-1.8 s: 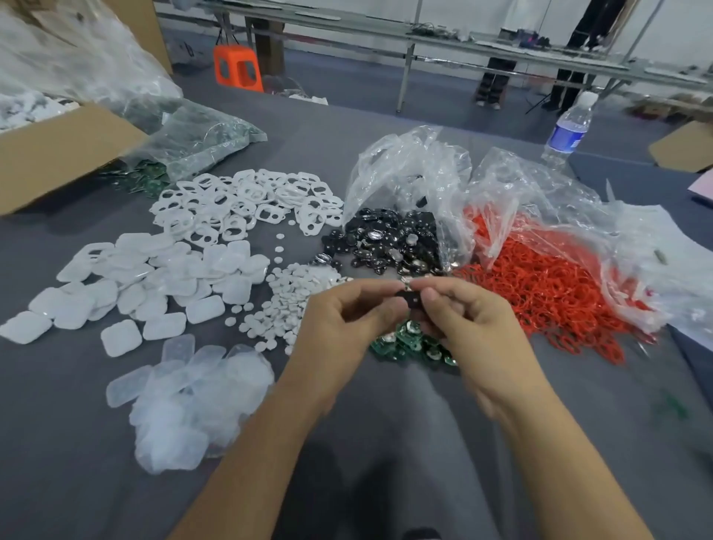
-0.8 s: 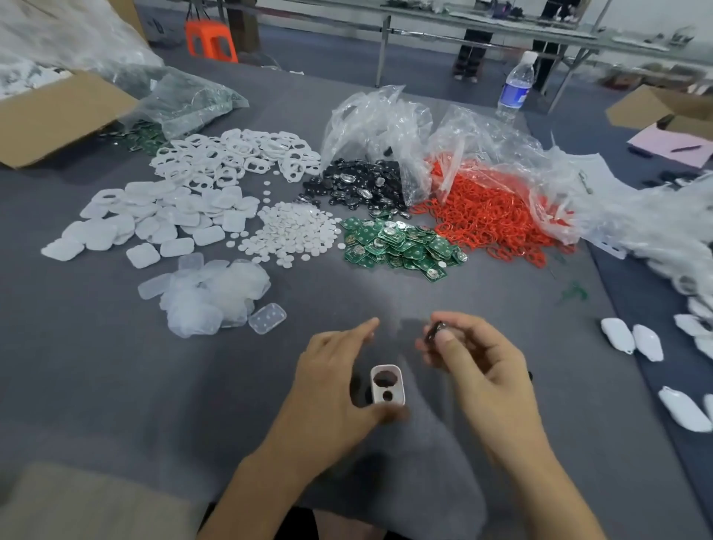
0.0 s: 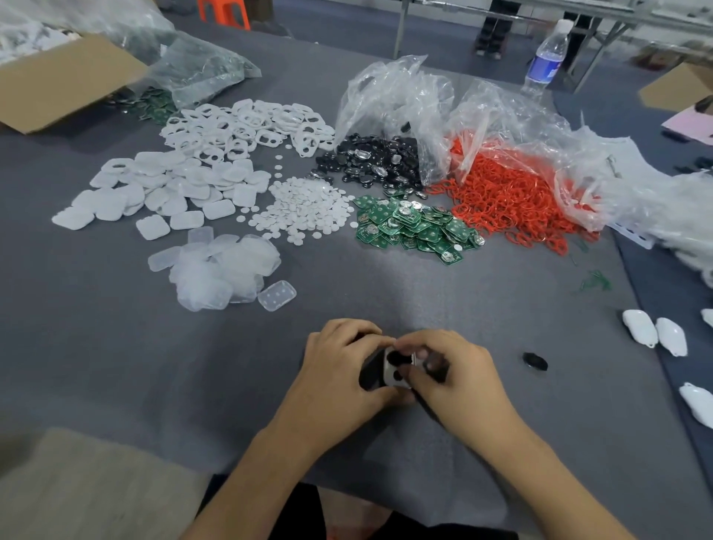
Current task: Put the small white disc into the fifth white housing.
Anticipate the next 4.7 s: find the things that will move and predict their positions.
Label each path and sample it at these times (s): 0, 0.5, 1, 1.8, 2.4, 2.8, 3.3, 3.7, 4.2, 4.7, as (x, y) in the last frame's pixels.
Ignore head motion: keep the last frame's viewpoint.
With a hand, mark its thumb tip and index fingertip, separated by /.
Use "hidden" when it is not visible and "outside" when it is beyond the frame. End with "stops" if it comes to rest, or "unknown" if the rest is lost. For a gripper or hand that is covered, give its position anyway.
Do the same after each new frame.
left hand: (415, 398)/(399, 344) (417, 395)/(403, 342) (417, 397)/(405, 341) (415, 398)/(407, 344) (402, 363)/(401, 341) (400, 354)/(397, 344) (407, 359)/(403, 340) (413, 383)/(403, 340) (419, 384)/(407, 339) (420, 384)/(407, 345)
right hand: (410, 371)/(394, 349) (400, 370)/(395, 340) (402, 357)/(393, 340) (400, 361)/(394, 348) (408, 356)/(395, 343) (408, 365)/(399, 347) (414, 357)/(403, 349) (408, 369)/(408, 357) (415, 361)/(407, 356) (413, 368)/(405, 357)

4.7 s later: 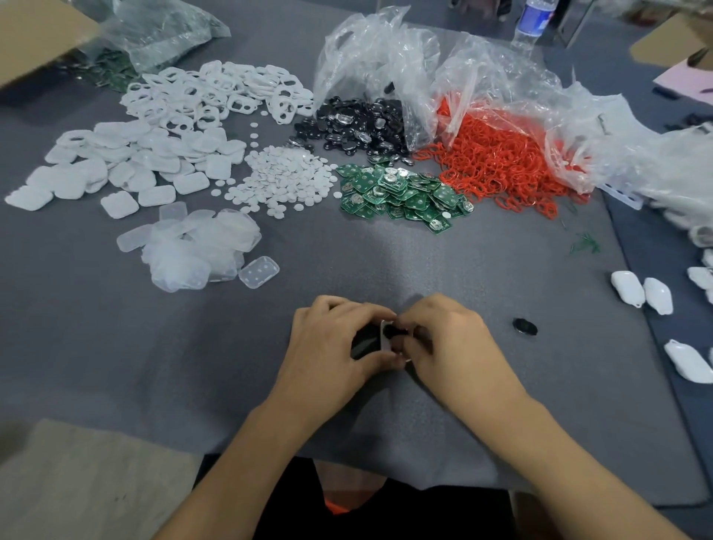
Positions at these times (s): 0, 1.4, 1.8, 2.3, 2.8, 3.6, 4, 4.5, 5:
white key fob housing: (392, 340) (399, 344) stops
left hand: (410, 355)/(396, 316) (422, 376)/(399, 313) (419, 374)/(398, 314) (420, 374)/(399, 315) (420, 372)/(400, 315) (399, 325)/(401, 313) (388, 336)/(403, 328) stops
right hand: (403, 339)/(394, 329) (406, 343)/(396, 326) (418, 340)/(402, 326) (407, 346)/(397, 327) (407, 340)/(394, 328) (393, 340)/(406, 326) (404, 345)/(401, 334) stops

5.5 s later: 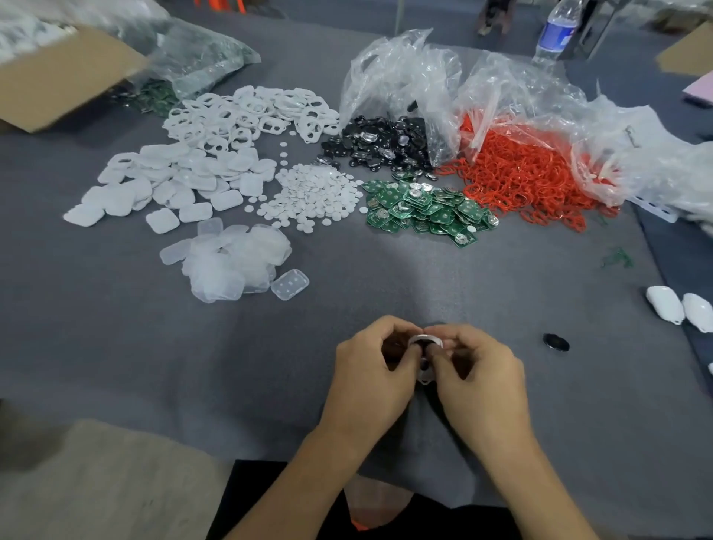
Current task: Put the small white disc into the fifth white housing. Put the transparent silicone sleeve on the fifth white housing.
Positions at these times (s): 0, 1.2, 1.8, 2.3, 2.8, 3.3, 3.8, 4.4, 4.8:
small white disc: hidden hidden hidden (401, 259) (436, 317) (442, 370) (435, 366) stops
left hand: (415, 344)/(423, 337) (290, 222)/(291, 216) (293, 212)/(296, 196) (390, 261)/(402, 256) (432, 323)/(438, 319) (450, 387)/(430, 306) (448, 385)/(431, 313) (444, 386)/(430, 320) (447, 387)/(430, 322)
right hand: (433, 353)/(417, 339) (309, 225)/(299, 227) (338, 221)/(327, 218) (406, 257)/(401, 257) (441, 314)/(439, 316) (451, 364)/(441, 367) (440, 363)/(441, 365) (444, 369)/(440, 362) (440, 364)/(442, 359)

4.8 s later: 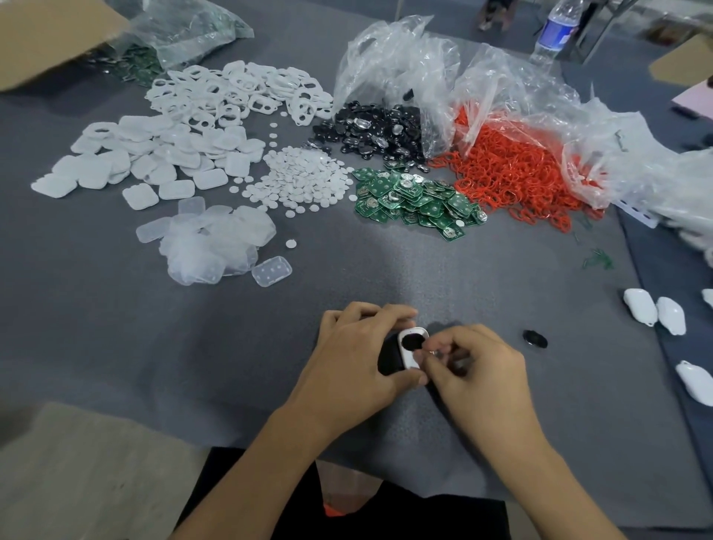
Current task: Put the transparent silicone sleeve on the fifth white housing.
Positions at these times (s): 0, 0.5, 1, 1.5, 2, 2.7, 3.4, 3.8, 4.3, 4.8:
transparent silicone sleeve: (272, 271) (272, 271) (272, 271) (340, 287) (432, 309) (424, 332) (432, 347) (433, 355) (419, 347) (416, 348)
left hand: (427, 380)/(414, 315) (430, 381)/(417, 316) (399, 335)/(385, 298) (280, 271)/(284, 275) (420, 301)/(406, 288) (413, 336)/(410, 311) (438, 362)/(410, 312) (434, 369)/(421, 337) (430, 376)/(402, 303) (427, 376)/(409, 318)
right hand: (422, 357)/(425, 351) (419, 355)/(422, 354) (460, 336)/(454, 335) (482, 332)/(475, 334) (428, 321)/(414, 308) (445, 340)/(438, 333) (450, 355)/(450, 340) (450, 366)/(455, 339) (442, 349)/(436, 344) (432, 347)/(431, 343)

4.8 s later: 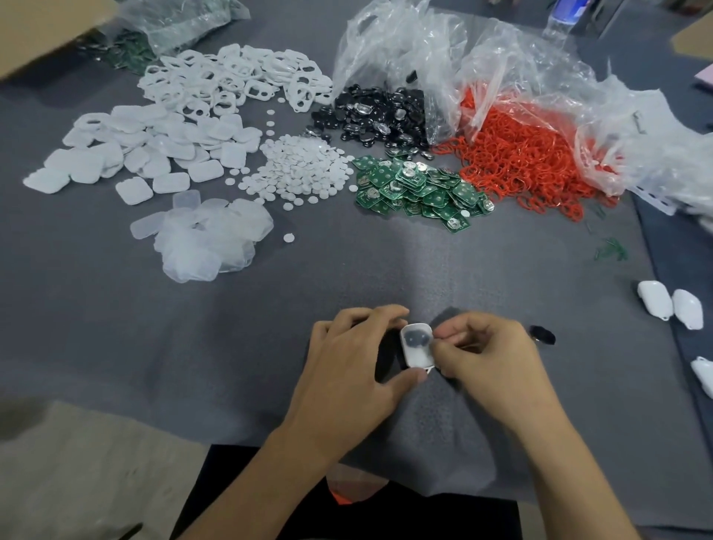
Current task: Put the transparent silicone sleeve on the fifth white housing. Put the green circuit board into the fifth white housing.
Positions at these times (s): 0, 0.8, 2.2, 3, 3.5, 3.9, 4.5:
green circuit board: hidden hidden hidden hidden (450, 225) (461, 305) (422, 341)
left hand: (429, 375)/(410, 316) (424, 370)/(416, 340) (418, 361)/(419, 324) (431, 227)/(442, 226) (435, 223)/(444, 209) (433, 368)/(426, 277) (417, 366)/(412, 281)
right hand: (434, 344)/(434, 341) (435, 359)/(426, 350) (428, 362)/(426, 339) (447, 229)/(463, 223) (450, 239)/(454, 237) (459, 327)/(468, 310) (420, 358)/(422, 339)

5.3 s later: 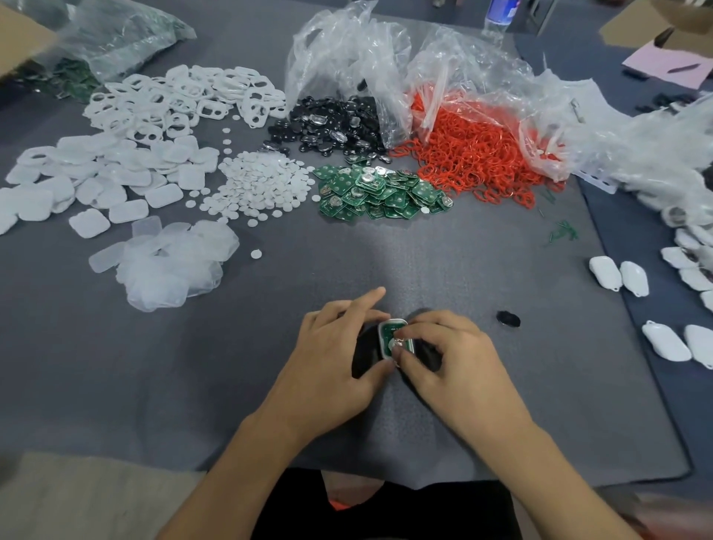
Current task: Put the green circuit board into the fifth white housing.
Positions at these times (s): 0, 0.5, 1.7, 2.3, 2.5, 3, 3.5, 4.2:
left hand: (391, 359)/(380, 289) (393, 359)/(384, 294) (391, 359)/(384, 298) stops

